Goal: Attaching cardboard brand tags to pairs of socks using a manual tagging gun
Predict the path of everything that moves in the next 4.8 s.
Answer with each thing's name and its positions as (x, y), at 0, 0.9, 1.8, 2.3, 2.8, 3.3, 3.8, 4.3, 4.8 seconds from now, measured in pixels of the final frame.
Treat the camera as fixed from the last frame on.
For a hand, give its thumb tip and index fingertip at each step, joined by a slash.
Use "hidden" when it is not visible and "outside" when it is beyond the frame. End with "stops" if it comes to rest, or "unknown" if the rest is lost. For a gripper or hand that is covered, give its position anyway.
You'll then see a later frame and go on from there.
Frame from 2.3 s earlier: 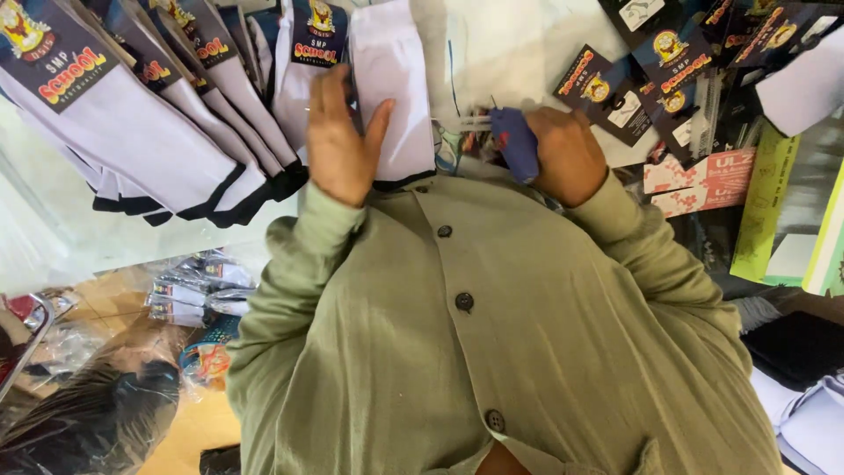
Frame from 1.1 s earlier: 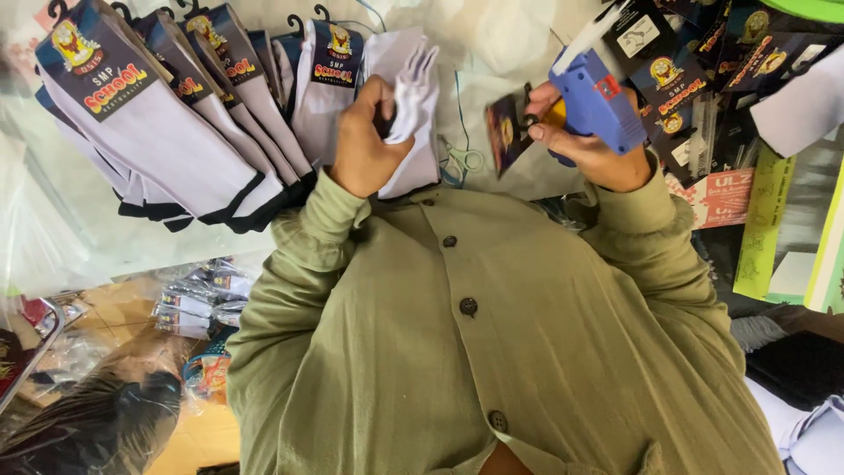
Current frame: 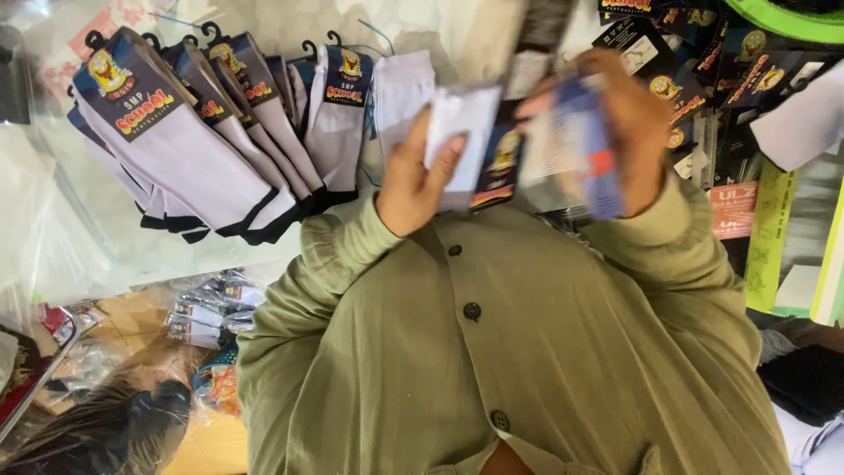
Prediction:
blue tagging gun: (583, 145) (549, 105) (495, 145) (495, 148) (501, 140) (497, 139) (729, 118) (646, 73) (700, 81)
white sock pair with black trim: (459, 139) (419, 119) (404, 105) (409, 122) (416, 118) (418, 124) (147, 185) (178, 142) (178, 142)
white sock pair with black trim: (402, 106) (402, 106) (402, 106) (402, 106) (402, 106) (402, 106) (402, 106) (402, 106) (415, 122)
dark cardboard brand tag: (517, 112) (457, 104) (427, 61) (444, 82) (425, 86) (426, 94) (69, 110) (118, 81) (118, 81)
left hand: (452, 143)/(458, 116) (448, 124)/(433, 100) (431, 101)/(417, 89) (437, 123)/(421, 118) (451, 135)/(456, 117) (460, 151)/(447, 111) (86, 146)/outside (297, 140)/(237, 122) (400, 113)/(406, 101)
right hand: (551, 129)/(557, 79) (484, 116)/(523, 82) (459, 133)/(474, 128) (457, 134)/(472, 131) (463, 142)/(472, 151) (469, 130)/(474, 165) (672, 124)/(700, 122) (646, 69)/(660, 50) (674, 79)/(673, 64)

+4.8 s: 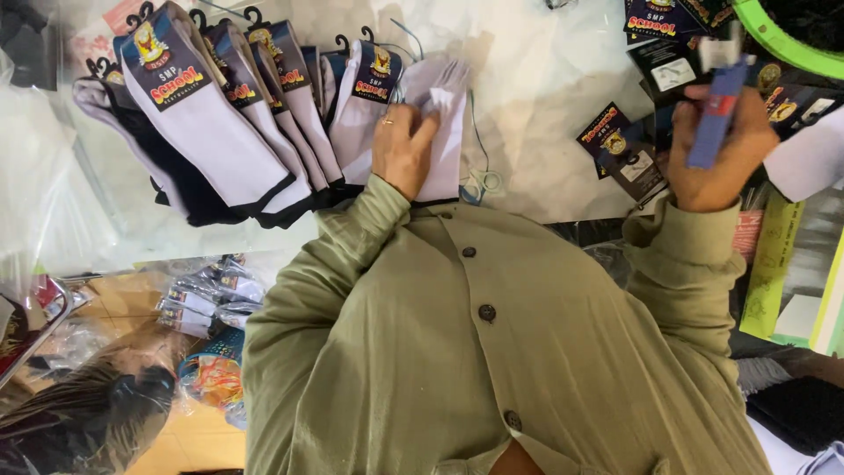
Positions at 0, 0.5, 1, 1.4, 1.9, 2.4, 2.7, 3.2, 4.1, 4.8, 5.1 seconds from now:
blue tagging gun: (716, 112) (709, 115) (714, 125) (557, 144) (604, 117) (532, 151) (528, 143) (521, 156) (774, 179) (652, 139) (706, 124)
white sock pair with black trim: (438, 128) (438, 129) (460, 144) (463, 141) (476, 139) (434, 121) (441, 125) (437, 133) (252, 141) (222, 121) (222, 121)
white sock pair with black trim: hidden hidden (435, 88) (435, 88) (435, 88) (435, 88) (435, 88) (435, 88) (435, 88) (435, 88) (452, 135)
dark cardboard brand tag: (666, 71) (663, 83) (609, 120) (503, 116) (521, 132) (446, 70) (476, 89) (452, 101) (160, 103) (184, 43) (184, 43)
left hand: (422, 119)/(429, 108) (431, 135)/(410, 97) (450, 141)/(434, 120) (477, 146)/(485, 110) (493, 153)/(478, 108) (439, 102)/(427, 90) (463, 126)/(452, 107) (474, 140)/(476, 125) (214, 129)/(102, 86) (436, 132)/(416, 101) (428, 115)/(402, 88)
right hand: (691, 108)/(691, 94) (665, 93)/(671, 92) (626, 99)/(649, 86) (502, 138)/(519, 98) (515, 143)/(568, 89) (499, 146)/(523, 142) (494, 133)/(509, 133) (481, 152)/(500, 160) (697, 163)/(723, 179) (638, 138)/(645, 136) (643, 117)/(662, 103)

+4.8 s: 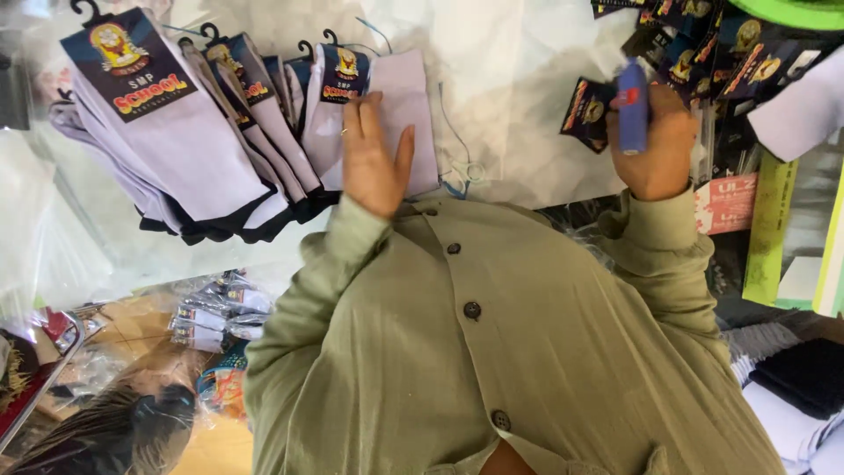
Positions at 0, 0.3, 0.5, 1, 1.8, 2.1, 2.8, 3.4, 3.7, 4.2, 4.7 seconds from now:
blue tagging gun: (632, 108) (682, 88) (657, 81) (564, 123) (540, 111) (504, 148) (501, 137) (508, 137) (510, 130) (498, 142) (511, 130)
white sock pair with black trim: (406, 119) (411, 126) (416, 127) (439, 145) (415, 126) (393, 114) (400, 121) (410, 134) (423, 145) (407, 138) (418, 152)
dark cardboard brand tag: hidden (620, 70) (578, 89) (490, 111) (456, 112) (411, 77) (444, 86) (433, 86) (434, 88) (417, 91) (422, 95)
left hand: (408, 126)/(383, 96) (402, 108)/(371, 84) (406, 116)/(391, 106) (459, 138)/(448, 114) (450, 127)/(431, 105) (420, 106)/(402, 93) (439, 117)/(424, 93) (466, 129)/(463, 107) (469, 135)/(470, 105) (453, 125)/(443, 111) (455, 126)/(445, 104)
right hand: (617, 109)/(624, 106) (617, 87)/(634, 71) (592, 83)/(608, 67) (499, 118)/(513, 90) (474, 127)/(519, 86) (467, 140)/(488, 134) (464, 129)/(480, 129) (467, 138)/(478, 141) (493, 87)/(490, 98) (469, 159)/(487, 139) (473, 140)/(490, 148)

